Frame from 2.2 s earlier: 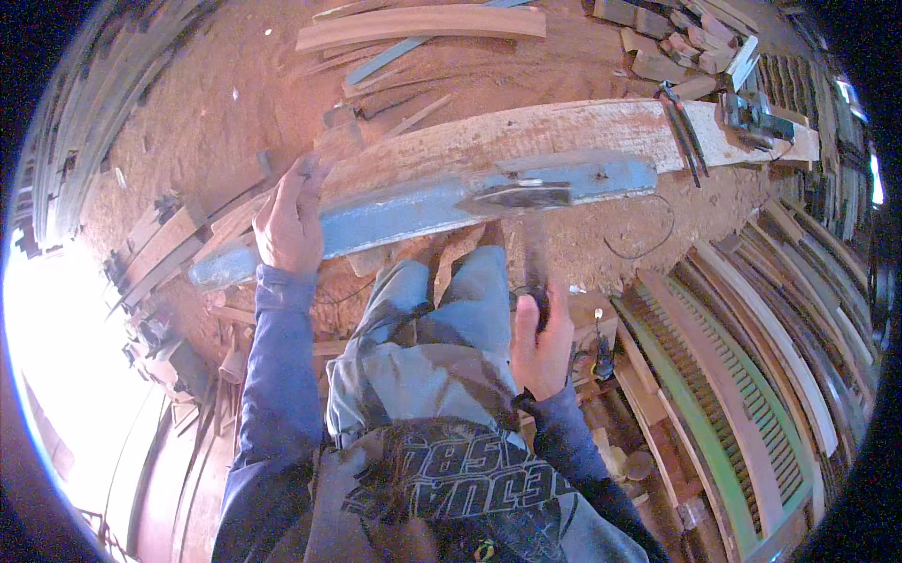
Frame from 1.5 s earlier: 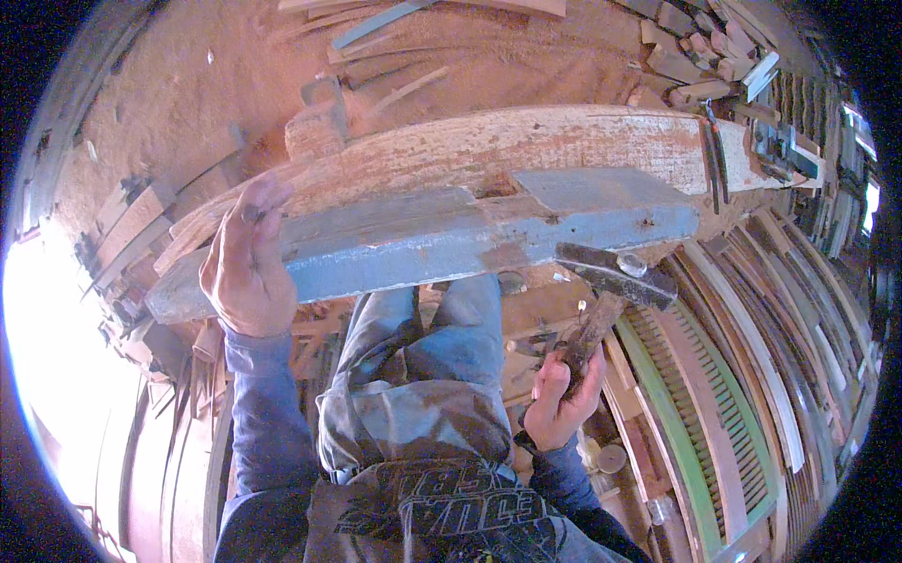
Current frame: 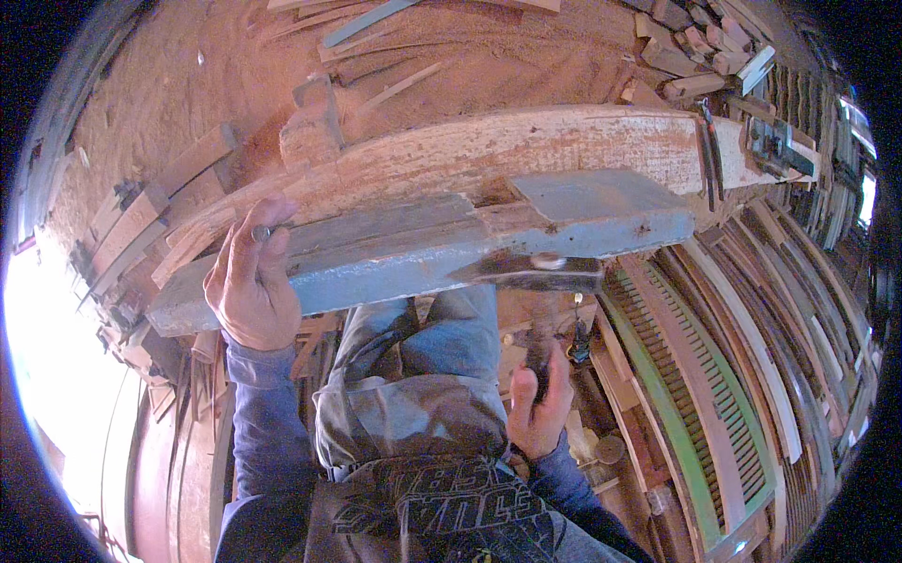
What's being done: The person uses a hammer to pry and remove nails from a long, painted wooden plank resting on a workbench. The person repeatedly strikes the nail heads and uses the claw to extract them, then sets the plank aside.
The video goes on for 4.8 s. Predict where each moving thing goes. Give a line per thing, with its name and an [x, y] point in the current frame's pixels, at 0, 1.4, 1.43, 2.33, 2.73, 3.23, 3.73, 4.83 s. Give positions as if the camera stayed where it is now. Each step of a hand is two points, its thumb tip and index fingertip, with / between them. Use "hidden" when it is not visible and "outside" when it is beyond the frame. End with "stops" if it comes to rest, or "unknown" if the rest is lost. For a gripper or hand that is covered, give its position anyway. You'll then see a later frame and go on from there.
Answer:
blue painted wooden plank: [430, 248] [399, 265] stops
hammer: [541, 324] [627, 384] [627, 385] [646, 386] [654, 397] [700, 409] [684, 355] [703, 361]
thin metal nail punch: [262, 232] [610, 225] [609, 225] [613, 225] [609, 240] [605, 233] [610, 235] [623, 222]
left hand: [275, 228]/[274, 202] [585, 260]/[584, 226] [586, 260]/[583, 227] [571, 254]/[594, 223] [574, 261]/[599, 239] [545, 237]/[595, 228] [534, 232]/[597, 232] [586, 236]/[603, 220]
right hand: [521, 374]/[547, 340] [616, 401]/[617, 371] [615, 401]/[618, 371] [615, 420]/[627, 379] [623, 439]/[629, 390] [632, 439]/[653, 392] [652, 417]/[674, 370] [681, 392]/[674, 354]

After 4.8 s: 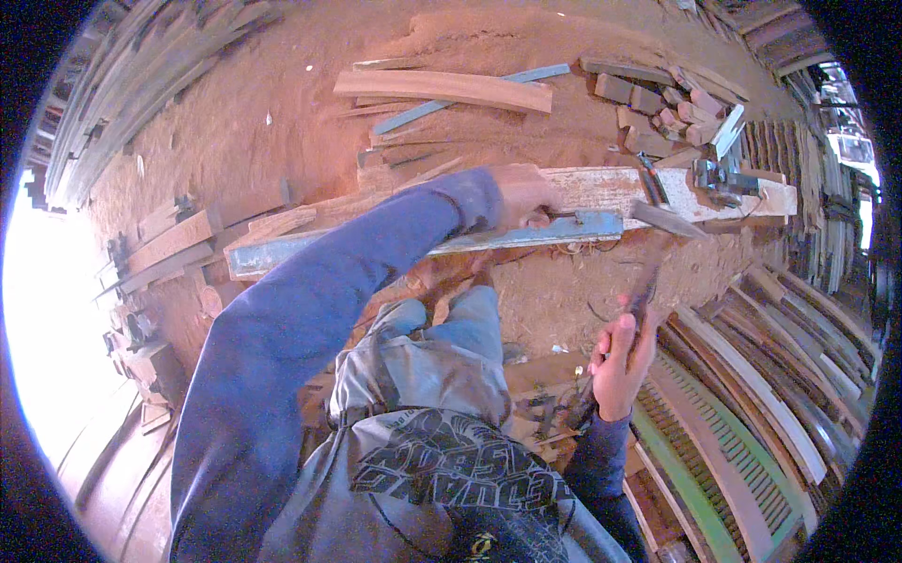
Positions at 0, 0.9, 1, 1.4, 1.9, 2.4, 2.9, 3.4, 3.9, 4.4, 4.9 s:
blue painted wooden plank: [430, 239] [430, 239] [430, 239] [433, 236] [430, 243] [422, 245] [404, 234] stops
hammer: [641, 296] [608, 278] [629, 276] [648, 232] [637, 224] [633, 229] [652, 244] [598, 246] [595, 258] [753, 405] [581, 256]
thin metal nail punch: [561, 214] [544, 216] [543, 216] [534, 214] [522, 211] [511, 209] [473, 193] [500, 197] [508, 215] stops
left hand: [539, 224]/[550, 216] [520, 220]/[541, 215] [524, 222]/[540, 216] [589, 216]/[577, 222] [598, 222]/[583, 219] [504, 219]/[513, 211] [473, 206]/[475, 204] [482, 216]/[497, 200] [494, 225]/[513, 206] [494, 228]/[515, 216] [489, 223]/[506, 216]
right hand: [628, 318]/[620, 302] [626, 333]/[625, 315] [608, 312]/[615, 304] [627, 214]/[632, 218] [614, 217]/[617, 226] [611, 216]/[616, 227] [636, 240]/[636, 228] [590, 302]/[596, 275] [602, 323]/[619, 295] [642, 367]/[643, 331] [582, 301]/[603, 283]

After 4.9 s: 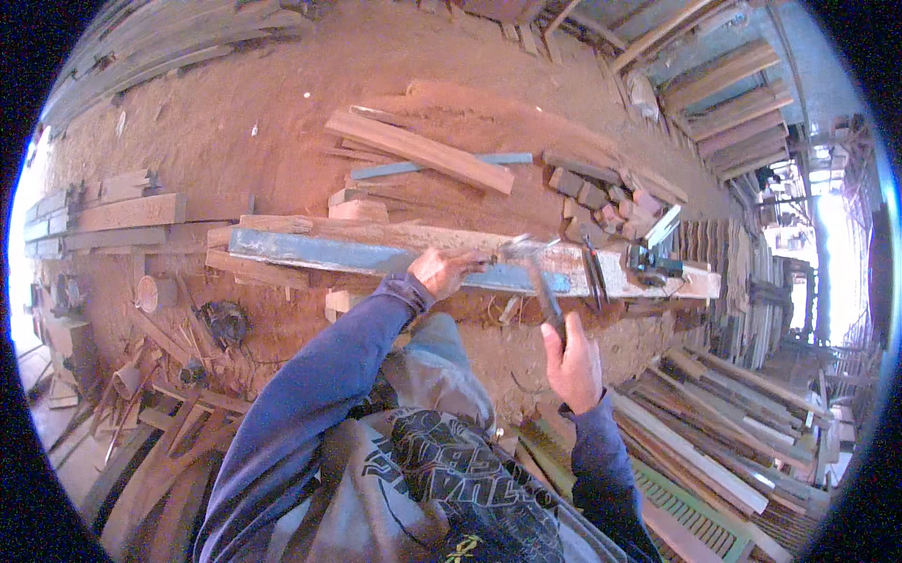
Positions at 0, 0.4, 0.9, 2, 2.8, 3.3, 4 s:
blue painted wooden plank: [397, 262] [421, 265] [435, 271] [446, 272] [414, 269] [390, 276] [415, 268]
hammer: [545, 296] [627, 286] [602, 263] [601, 258] [593, 251] [566, 280] [578, 269]
thin metal nail punch: [479, 262] [476, 260] [456, 266] [430, 263] [415, 278] [415, 282] [405, 268]
left hand: [466, 268]/[482, 264] [484, 265]/[479, 257] [453, 259]/[446, 263] [411, 247]/[412, 254] [425, 272]/[416, 263] [418, 280]/[416, 278] [410, 272]/[405, 269]
right hand: [545, 328]/[558, 318] [580, 298]/[581, 301] [544, 282]/[551, 279] [544, 285]/[547, 283] [542, 287]/[546, 285] [531, 307]/[538, 306] [546, 302]/[558, 289]

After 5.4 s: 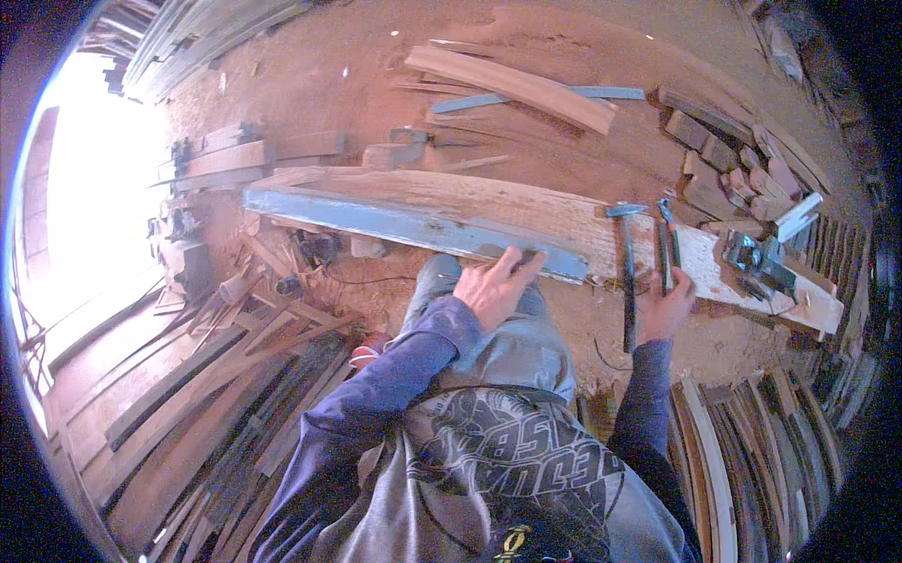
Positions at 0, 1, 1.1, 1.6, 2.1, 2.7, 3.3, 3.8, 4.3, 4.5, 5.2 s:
blue painted wooden plank: [411, 228] [411, 228] [411, 228] [465, 243] [451, 253] [451, 254] [449, 255] [447, 257] [448, 256] [452, 244] [448, 228]
thin metal nail punch: [527, 256] [379, 217] [372, 194] hidden hidden hidden hidden hidden hidden hidden hidden
pincers with orange-trimmed dark handles: [668, 246] [707, 262] [709, 274] [563, 347] [493, 351] [484, 335] [494, 315] [495, 318] [483, 320] [486, 326] [690, 286]
left hand: [516, 283]/[540, 255] [417, 253]/[401, 211] [402, 241]/[393, 185] [435, 254]/[453, 222] [422, 264]/[442, 245] [420, 264]/[442, 245] [423, 263]/[439, 249] [423, 264]/[439, 249] [424, 259]/[440, 243] [425, 246]/[446, 224] [423, 234]/[441, 200]
right hand: [651, 277]/[673, 269] [691, 277]/[686, 276] [692, 290]/[683, 291] [551, 400]/[549, 364] [483, 406]/[480, 360] [484, 393]/[476, 350] [520, 353]/[511, 331] [512, 343]/[511, 330] [490, 348]/[492, 338] [473, 380]/[486, 371] [667, 303]/[668, 307]

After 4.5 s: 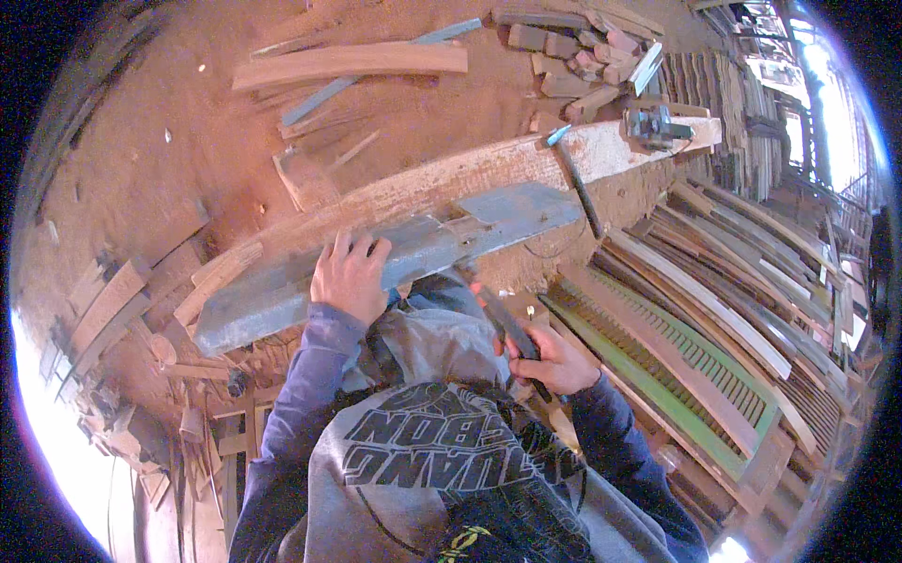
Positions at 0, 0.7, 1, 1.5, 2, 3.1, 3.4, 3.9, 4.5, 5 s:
blue painted wooden plank: [397, 260] [380, 247] [370, 240] [370, 240] [370, 240] [370, 240] [370, 240] [370, 240] [367, 238] [366, 253]
hammer: [578, 180] [578, 180] [578, 180] [580, 172] [612, 189] [771, 478] [718, 438] [761, 465] [596, 187] [590, 183]
thin metal nail punch: hidden hidden hidden [445, 205] [450, 205] [471, 191] [469, 193] [466, 195] hidden hidden
pincers with orange-trimmed dark handles: [502, 318] [627, 182] [604, 147] [599, 159] stops
left hand: [374, 279]/[382, 245] [364, 269]/[363, 224] [355, 230]/[341, 192] [437, 183]/[434, 176] [447, 189]/[451, 178] [460, 210]/[466, 190] [465, 205]/[465, 192] [459, 209]/[462, 193] [511, 181]/[503, 195] [508, 177]/[504, 193]
right hand: [512, 366]/[519, 351] [607, 202]/[608, 204] [594, 167]/[603, 166] [570, 190]/[579, 178] [594, 206]/[601, 192] [665, 331]/[668, 286] [624, 301]/[634, 266] [625, 312]/[629, 285] [555, 173]/[562, 174] [548, 181]/[556, 183]

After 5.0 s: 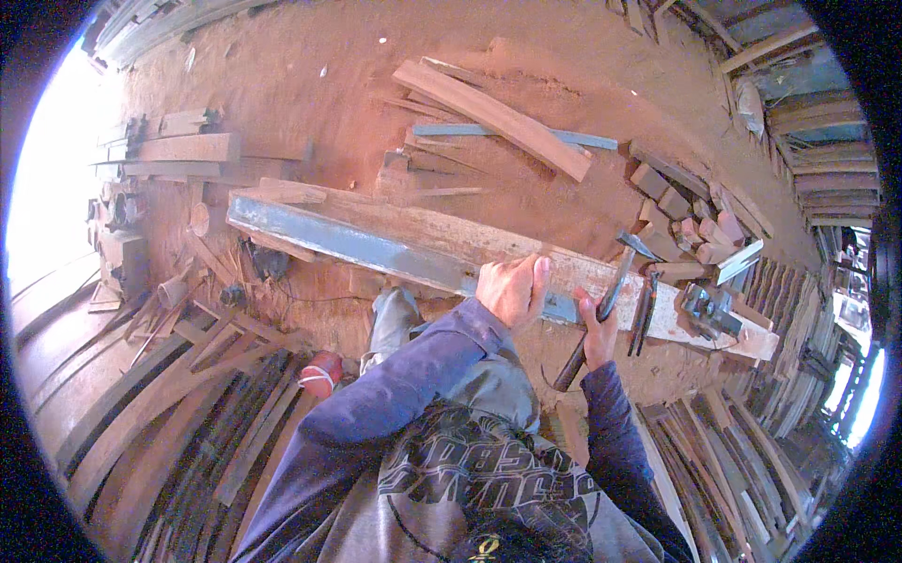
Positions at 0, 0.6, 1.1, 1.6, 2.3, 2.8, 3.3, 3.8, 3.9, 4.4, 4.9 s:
blue painted wooden plank: [402, 260] [404, 262] [409, 264] [406, 261] [446, 270] [436, 273] [426, 269] stops
hammer: [607, 303] [600, 301] [594, 303] [590, 302] [582, 302] [586, 297] [588, 302] [600, 307] [599, 308] [600, 303] [596, 312]
thin metal nail punch: hidden [535, 270] hidden hidden hidden hidden hidden hidden [442, 292] [450, 290] [371, 288]
left hand: [544, 264]/[535, 278] [544, 279]/[543, 290] [544, 284]/[556, 271] [552, 231]/[576, 261] [575, 315]/[579, 272] [555, 344]/[574, 306] [507, 333]/[526, 319] [477, 308]/[456, 278] [456, 291]/[440, 266] [460, 285]/[457, 277] [380, 281]/[384, 267]
right hand: [584, 301]/[591, 308] [569, 311]/[582, 296] [563, 314]/[574, 293] [558, 311]/[576, 293] [548, 318]/[562, 296] [549, 318]/[569, 297] [556, 310]/[573, 294] [589, 310]/[596, 305] [588, 312]/[599, 306] [592, 316]/[607, 309] [623, 319]/[644, 309]

